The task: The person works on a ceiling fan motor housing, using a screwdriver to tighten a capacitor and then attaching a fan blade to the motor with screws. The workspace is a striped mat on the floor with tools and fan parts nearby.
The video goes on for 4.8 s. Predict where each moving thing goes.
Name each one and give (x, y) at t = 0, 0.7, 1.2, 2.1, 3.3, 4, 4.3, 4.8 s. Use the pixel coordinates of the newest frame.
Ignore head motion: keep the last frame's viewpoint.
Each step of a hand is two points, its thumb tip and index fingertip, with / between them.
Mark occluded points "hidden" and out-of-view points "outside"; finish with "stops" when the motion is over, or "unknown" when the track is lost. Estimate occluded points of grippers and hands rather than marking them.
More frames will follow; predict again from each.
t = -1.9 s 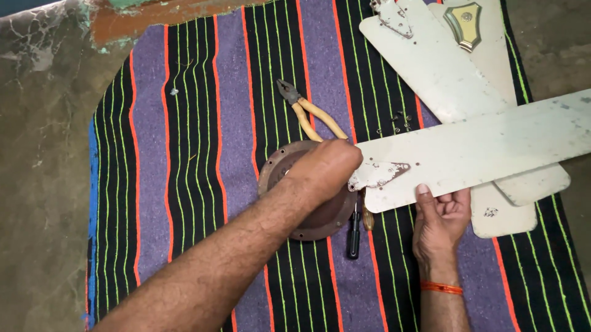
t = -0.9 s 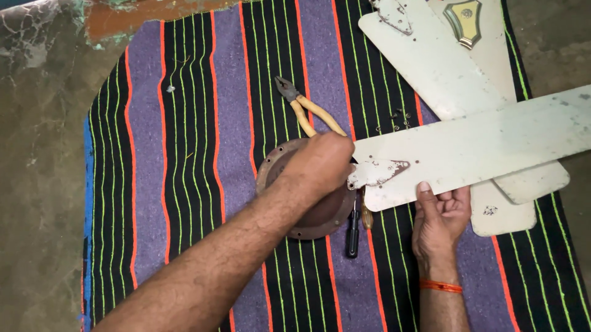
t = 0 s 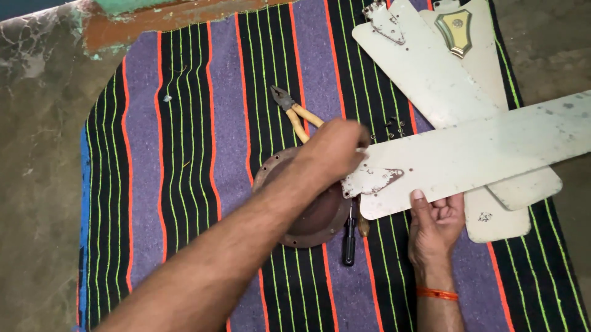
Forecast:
left hand: (363, 156)/(365, 146) (390, 115)/(392, 118) (355, 165)/(368, 160) (344, 190)/(352, 193) (337, 184)/(344, 184) (338, 191)/(347, 191) (340, 187)/(348, 188) (344, 194)/(353, 195)

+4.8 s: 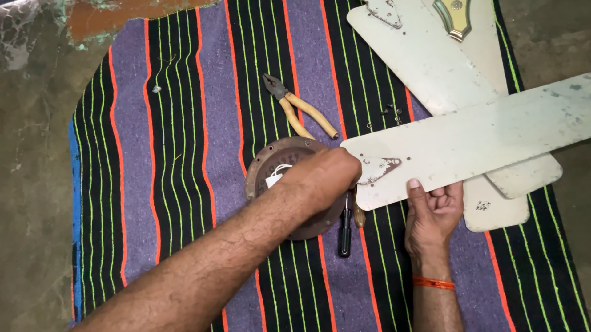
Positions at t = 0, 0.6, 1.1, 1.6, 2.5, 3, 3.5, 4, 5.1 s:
left hand: (341, 182)/(350, 183) (351, 197)/(346, 179) (335, 187)/(347, 186) (337, 183)/(347, 182) (339, 188)/(348, 188) (339, 185)/(347, 183) (331, 187)/(341, 185) stops

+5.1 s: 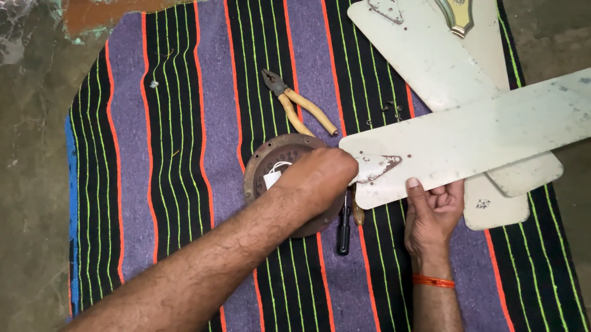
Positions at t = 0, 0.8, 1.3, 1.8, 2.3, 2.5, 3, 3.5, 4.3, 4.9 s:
left hand: (332, 179)/(339, 179) (331, 186)/(341, 183) (330, 185)/(338, 180) (334, 183)/(342, 181) (335, 185)/(344, 183) (334, 185)/(348, 179) (326, 198)/(345, 193) (330, 187)/(336, 181) (339, 192)/(339, 181) (329, 185)/(333, 181)

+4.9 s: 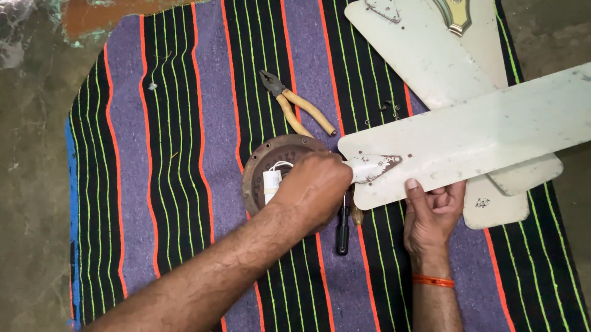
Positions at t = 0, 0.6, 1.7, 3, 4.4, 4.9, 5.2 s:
white fan blade: (476, 134) (474, 133) (474, 132) (470, 134) (456, 140) stops
black-handled screwdriver: (343, 227) (343, 227) (343, 227) (343, 227) (343, 227) (345, 229) (358, 236)
left hand: (326, 185)/(330, 181) (332, 185)/(336, 184) (335, 183)/(339, 182) (338, 169)/(342, 169) (320, 187)/(256, 138) (318, 184)/(237, 166) (317, 183)/(230, 166)
right hand: (408, 182)/(448, 154) (408, 182)/(449, 154) (409, 181)/(447, 153) (412, 179)/(450, 152) (330, 234)/(353, 212) (338, 240)/(352, 208) (367, 260)/(370, 229)

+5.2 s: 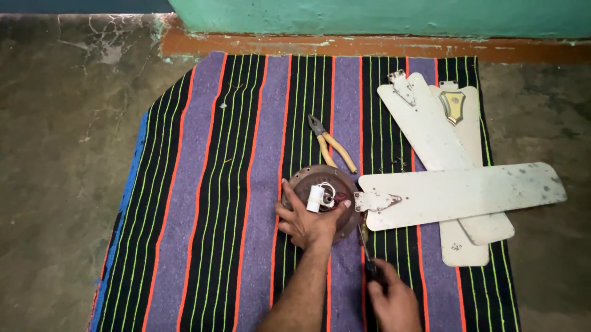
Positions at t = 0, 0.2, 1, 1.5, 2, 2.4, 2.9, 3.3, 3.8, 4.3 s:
black-handled screwdriver: (368, 258) (381, 261) (395, 201) (391, 197) (393, 196) (392, 192) (392, 194) (392, 193) (383, 189) (377, 187)
left hand: (347, 209)/(281, 182) (348, 208)/(282, 183) (351, 208)/(288, 183) (350, 211)/(289, 183) (351, 211)/(290, 183) (351, 211)/(290, 183) (351, 211)/(291, 182) stops
right hand: (373, 279)/(376, 256) (398, 282)/(391, 265) (400, 211)/(402, 199) (399, 206)/(397, 194) (399, 205)/(400, 196) (397, 202)/(400, 193) (399, 203)/(400, 192) (398, 202)/(399, 192) (397, 188)/(395, 186) (383, 191)/(385, 186)

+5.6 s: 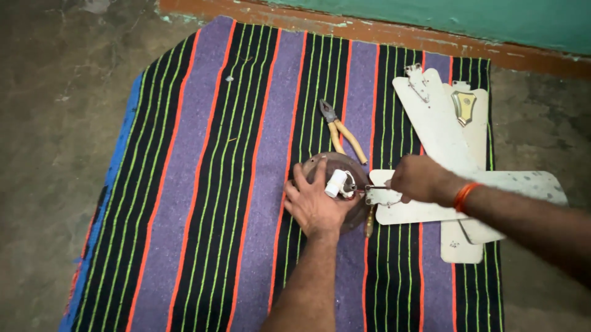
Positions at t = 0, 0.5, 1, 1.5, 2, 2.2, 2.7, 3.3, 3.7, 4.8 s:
left hand: (361, 200)/(321, 160) (365, 197)/(324, 161) (365, 201)/(323, 162) (361, 200)/(329, 161) (363, 200)/(331, 162) stops
right hand: (388, 187)/(395, 193) (399, 185)/(392, 187) (397, 198)/(391, 190) (394, 201)/(387, 192) (401, 195)/(396, 194) (401, 196)/(397, 198) (400, 192)/(396, 198) (413, 196)/(403, 193) (407, 198)/(398, 189) (410, 203)/(400, 202)

